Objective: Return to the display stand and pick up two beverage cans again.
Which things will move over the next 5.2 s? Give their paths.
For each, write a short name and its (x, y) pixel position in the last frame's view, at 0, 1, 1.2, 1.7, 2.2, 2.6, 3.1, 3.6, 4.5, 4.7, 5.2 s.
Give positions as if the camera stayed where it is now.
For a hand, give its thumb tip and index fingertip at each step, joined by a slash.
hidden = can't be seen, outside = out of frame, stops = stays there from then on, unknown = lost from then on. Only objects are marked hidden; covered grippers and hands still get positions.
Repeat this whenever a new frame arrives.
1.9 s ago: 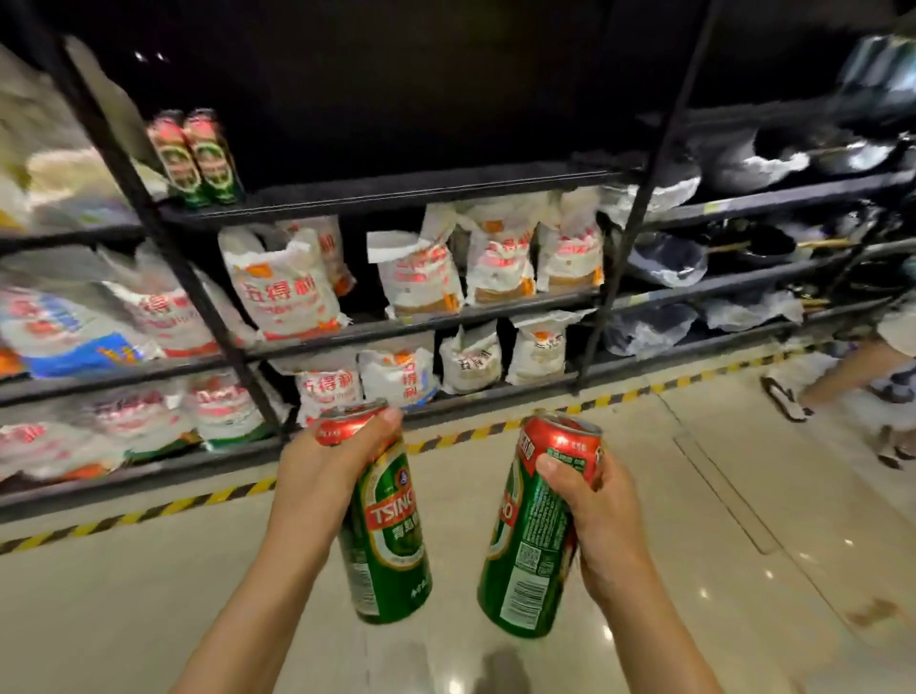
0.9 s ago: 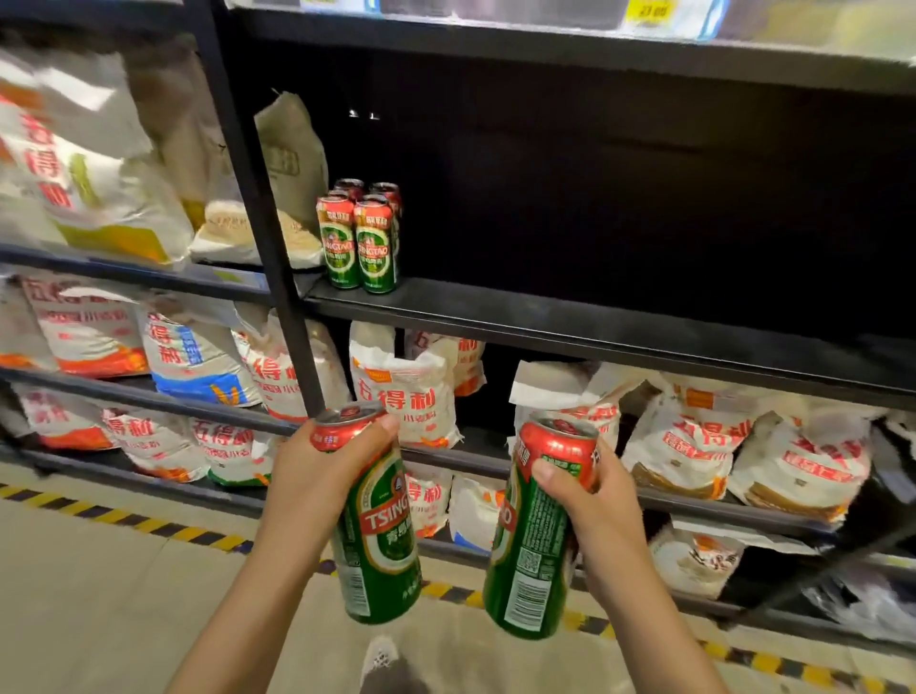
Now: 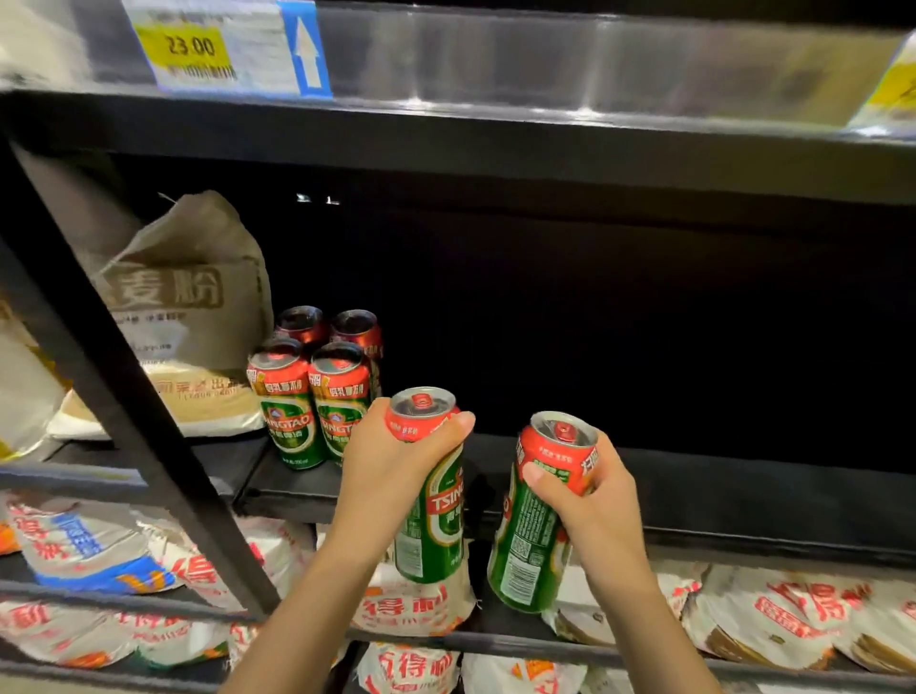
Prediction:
green and red Tsingtao beer can: (426, 484) (443, 418) (443, 418) (444, 422) (447, 425) (447, 426) (447, 425) (447, 425) (425, 421) (423, 417) (420, 404)
green and red Tsingtao beer can: (541, 512) (500, 395) (496, 396) (494, 403) (495, 409) (494, 407) (495, 404) (496, 406) (473, 401) (470, 397) (464, 389)
left hand: (468, 422)/(438, 413) (480, 391)/(438, 367) (479, 400)/(436, 366) (465, 454)/(428, 405) (456, 458)/(436, 424) (464, 468)/(430, 419) (454, 460)/(439, 431) (455, 461)/(435, 426) (434, 465)/(397, 423) (428, 463)/(394, 426) (423, 445)/(384, 417)
right hand: (516, 479)/(546, 433) (475, 416)/(513, 369) (475, 420)/(510, 383) (487, 448)/(501, 418) (472, 465)/(496, 429) (467, 466)/(497, 425) (472, 466)/(495, 426) (478, 469)/(502, 426) (458, 466)/(479, 428) (455, 462)/(476, 424) (449, 449)/(467, 424)

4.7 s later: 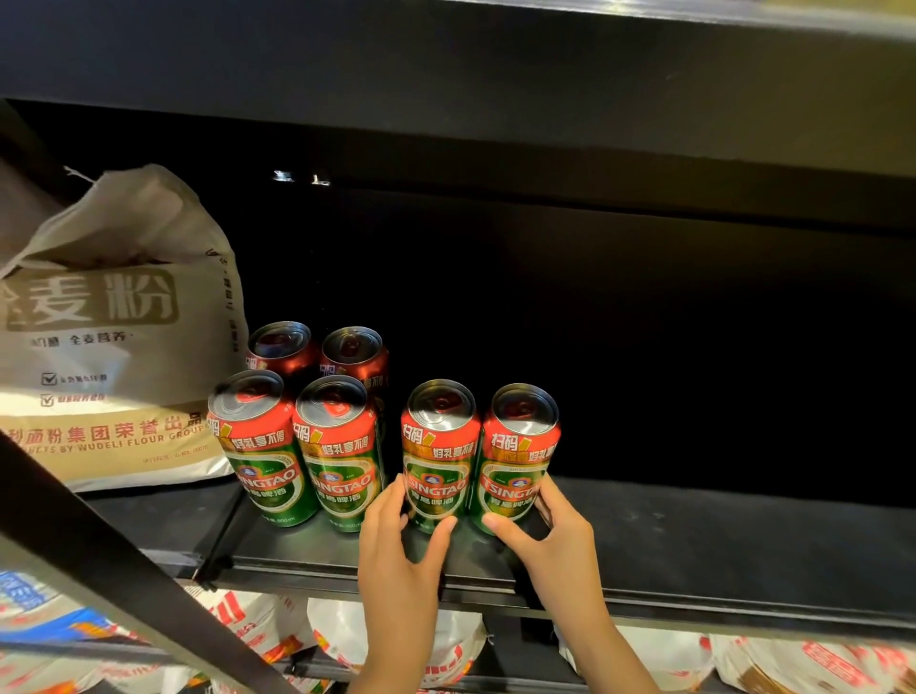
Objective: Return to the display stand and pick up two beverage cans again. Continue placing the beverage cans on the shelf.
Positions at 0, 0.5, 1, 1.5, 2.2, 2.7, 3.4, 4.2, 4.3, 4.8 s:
green and red Tsingtao beer can: (438, 454) (433, 435) (432, 424) (430, 410) (429, 413) (427, 417) (427, 417) hidden hidden hidden
green and red Tsingtao beer can: (515, 454) (505, 441) (502, 428) (497, 411) (496, 411) (493, 410) (515, 434) hidden hidden hidden
left hand: (451, 524)/(405, 473) (441, 495)/(391, 458) (437, 481)/(393, 450) (436, 469)/(392, 444) (451, 492)/(398, 448) (460, 499)/(397, 445) outside/(670, 683) unknown
right hand: (483, 520)/(507, 467) (475, 501)/(496, 465) (474, 490)/(496, 461) (469, 472)/(496, 441) (469, 477)/(491, 444) (469, 479)/(491, 442) outside unknown

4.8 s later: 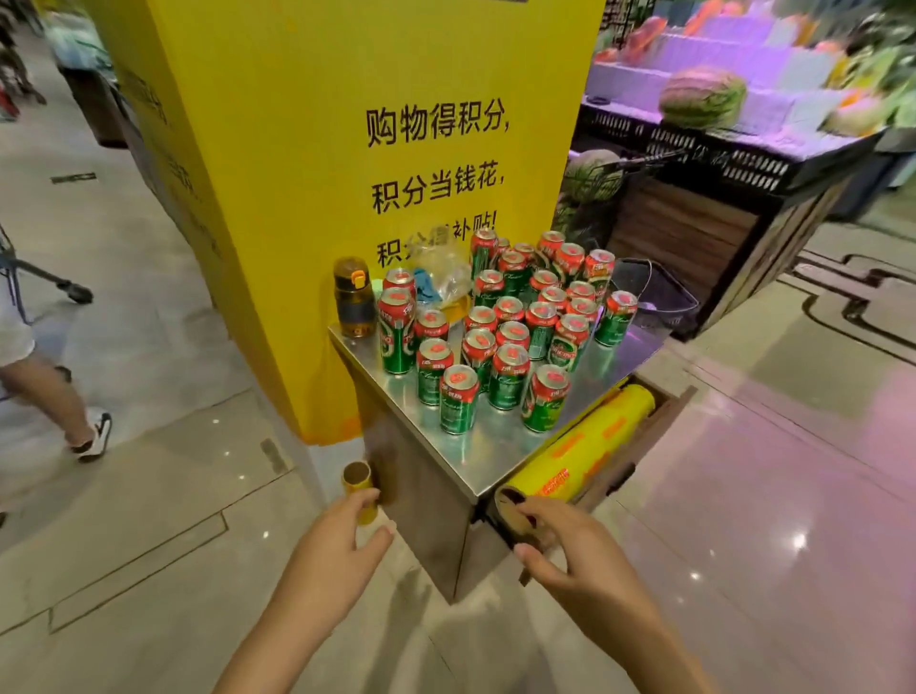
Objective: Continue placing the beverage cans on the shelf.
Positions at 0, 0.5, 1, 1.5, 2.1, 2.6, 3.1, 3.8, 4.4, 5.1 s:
green and red Tsingtao beer can: (399, 283) (399, 283) (399, 283) (399, 283) (393, 282) (387, 285) (342, 264) (115, 491) hidden hidden
green and red Tsingtao beer can: (396, 332) (396, 332) (396, 332) (400, 331) (400, 333) (404, 328) (407, 319) (301, 447) outside hidden
left hand: (391, 515)/(381, 479) (421, 365)/(411, 344) (358, 319)/(357, 309) (375, 293)/(378, 280) (398, 295)/(401, 274) (402, 302)/(398, 273) (367, 276)/(349, 248) (152, 452)/(67, 453) unknown
right hand: (514, 535)/(510, 494) (488, 385)/(483, 363) (401, 328)/(417, 295) (364, 312)/(401, 285) (366, 312)/(392, 288) (371, 304)/(401, 277) (380, 294)/(407, 269) (271, 440)/(258, 387) unknown

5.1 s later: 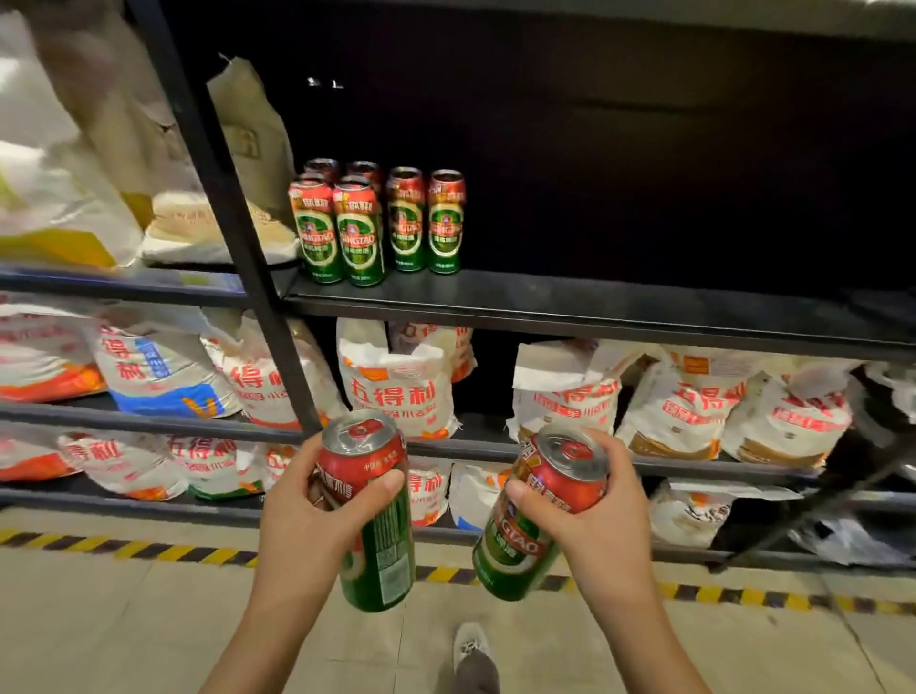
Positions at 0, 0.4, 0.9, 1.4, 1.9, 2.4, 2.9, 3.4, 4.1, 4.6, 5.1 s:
green and red Tsingtao beer can: (369, 511) (404, 309) (387, 217) (404, 217) (399, 218) (403, 232) (406, 251) stops
green and red Tsingtao beer can: (538, 511) (515, 307) (460, 227) (455, 225) (447, 217) (451, 232) (458, 247) stops
left hand: (396, 476)/(362, 426) (431, 293)/(400, 263) (409, 207)/(390, 179) (424, 222)/(410, 183) (422, 224)/(407, 186) (422, 237)/(401, 208) (415, 288)/(395, 246) (423, 280)/(393, 251) (420, 275)/(393, 255) (413, 280)/(391, 256) (412, 279)/(390, 252)
right hand: (503, 496)/(561, 438) (486, 310)/(522, 267) (438, 224)/(475, 195) (432, 220)/(471, 202) (419, 214)/(460, 200) (430, 246)/(463, 213) (431, 281)/(460, 259) (437, 285)/(459, 261) stops

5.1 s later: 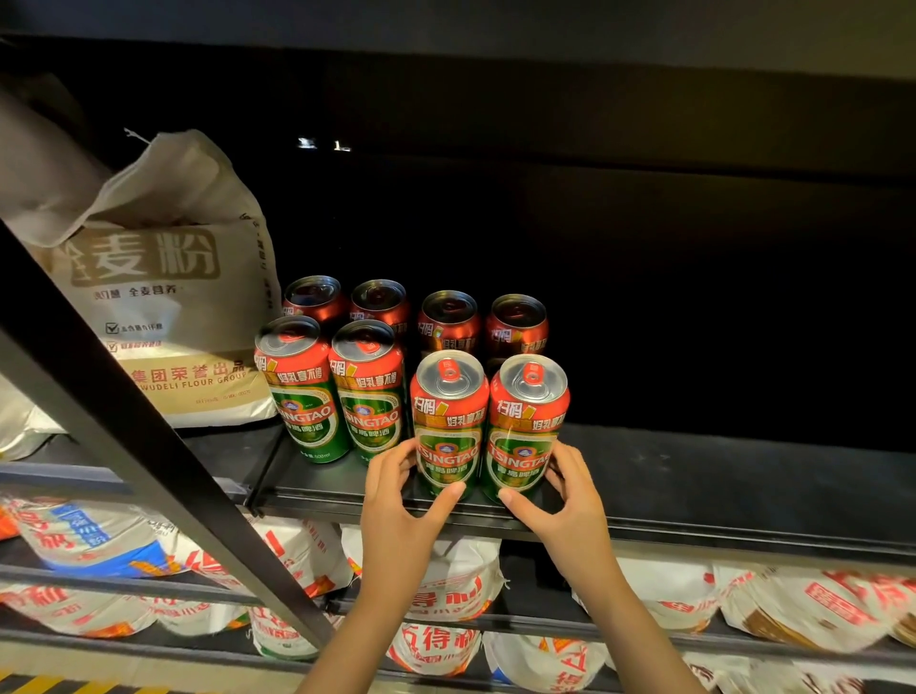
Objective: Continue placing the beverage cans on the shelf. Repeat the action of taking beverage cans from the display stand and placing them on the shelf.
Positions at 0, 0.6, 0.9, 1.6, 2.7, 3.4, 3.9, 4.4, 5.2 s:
green and red Tsingtao beer can: (448, 424) (443, 411) (441, 404) (443, 401) (437, 411) stops
green and red Tsingtao beer can: (524, 425) (515, 415) (514, 409) (514, 409) (507, 420) stops
left hand: (461, 485)/(424, 439) (454, 473)/(416, 432) (449, 466)/(416, 427) (450, 460)/(414, 423) (475, 576)/(479, 527) unknown
right hand: (498, 492)/(528, 437) (496, 481)/(523, 431) (493, 476)/(527, 422) (491, 475)/(524, 423) (581, 646)/(603, 583) unknown

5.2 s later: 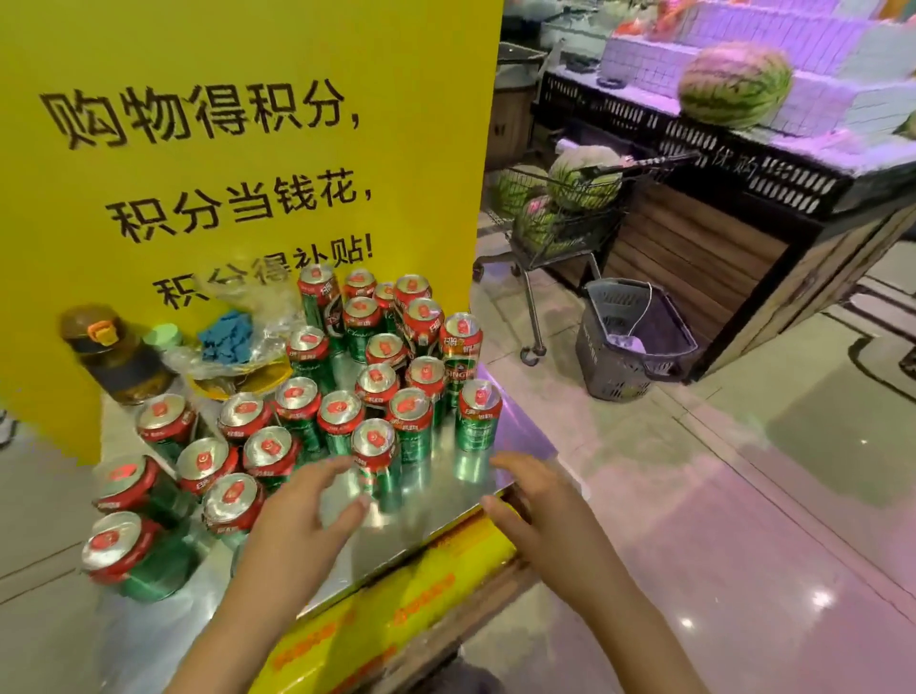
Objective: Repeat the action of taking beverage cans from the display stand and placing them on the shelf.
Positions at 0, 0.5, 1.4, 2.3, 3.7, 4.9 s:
green and red Tsingtao beer can: (422, 329) (422, 329) (425, 327) (483, 225) hidden hidden
green and red Tsingtao beer can: (459, 355) (459, 355) (462, 338) (549, 246) hidden hidden
left hand: (369, 499)/(363, 459) (417, 339)/(401, 316) (444, 341)/(416, 306) (510, 218)/(453, 196) unknown
right hand: (479, 498)/(480, 458) (456, 352)/(479, 323) (440, 344)/(463, 324) (546, 245)/(540, 223) unknown

